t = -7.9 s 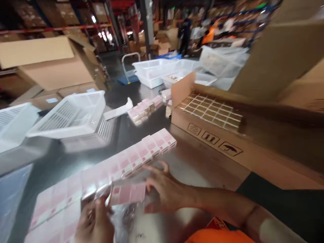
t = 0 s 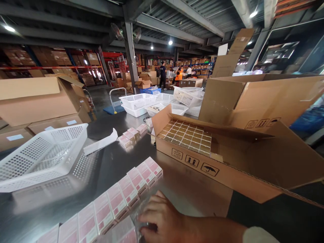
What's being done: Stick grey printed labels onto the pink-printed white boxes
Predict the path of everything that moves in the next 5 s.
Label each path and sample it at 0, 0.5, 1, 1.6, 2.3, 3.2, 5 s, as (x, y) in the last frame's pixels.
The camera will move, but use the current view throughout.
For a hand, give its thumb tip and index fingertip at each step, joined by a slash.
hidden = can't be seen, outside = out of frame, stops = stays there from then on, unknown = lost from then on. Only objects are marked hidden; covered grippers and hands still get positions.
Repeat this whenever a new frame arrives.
pink-printed white box: (120, 234) (121, 238) (147, 196) outside outside outside outside
pink-printed white box: (124, 142) (124, 142) (124, 142) (124, 142) (124, 142) (124, 142) outside
clear plastic wrapper: (124, 231) (122, 235) outside outside outside hidden hidden
right hand: (140, 234)/(141, 224) outside/(140, 221) (143, 185)/(144, 181) outside outside (102, 171)/(103, 164) outside

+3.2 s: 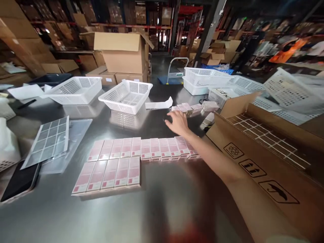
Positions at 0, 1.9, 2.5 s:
pink-printed white box: (175, 110) (156, 173) (167, 171)
right hand: (164, 125)/(164, 120) (181, 188)/(177, 181) (187, 178)/(187, 172)

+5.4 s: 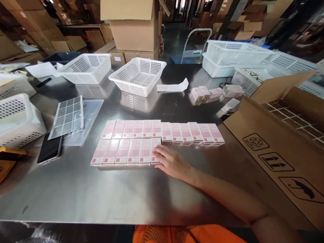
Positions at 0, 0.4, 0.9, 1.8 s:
pink-printed white box: (197, 95) (197, 95) (200, 99) (171, 156)
right hand: (154, 169)/(150, 157) (189, 100)/(192, 92) (195, 102)/(198, 100) (193, 159)/(191, 159)

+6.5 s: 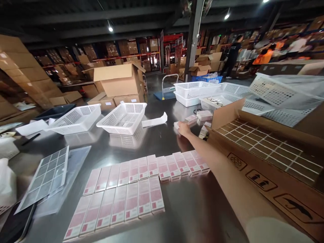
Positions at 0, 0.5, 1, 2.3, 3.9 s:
pink-printed white box: (178, 127) (165, 198) (164, 205) (162, 207) (169, 208)
clear plastic wrapper: hidden (166, 198) (164, 205) (162, 209) outside
right hand: (174, 125)/(176, 122) (174, 206)/(170, 186) (191, 218)/(184, 211) (181, 235)/(178, 221) (177, 238)/(169, 197)

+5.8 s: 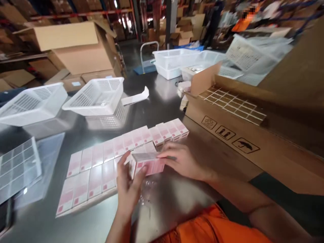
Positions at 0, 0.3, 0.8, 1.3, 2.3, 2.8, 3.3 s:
pink-printed white box: (148, 164) (153, 162) (145, 172) (173, 143) (163, 150) stops
pink-printed white box: (184, 103) (184, 103) (184, 103) (184, 103) (184, 103) (168, 113) (140, 131)
clear plastic wrapper: (148, 164) (153, 161) (144, 174) (112, 181) hidden hidden hidden
left hand: (142, 166)/(127, 152) (146, 163)/(138, 152) (127, 157)/(129, 167) (88, 175)/(97, 187) unknown
right hand: (159, 158)/(155, 157) (166, 163)/(162, 160) (172, 183)/(169, 183) (175, 140)/(177, 138) (166, 162)/(158, 150) unknown

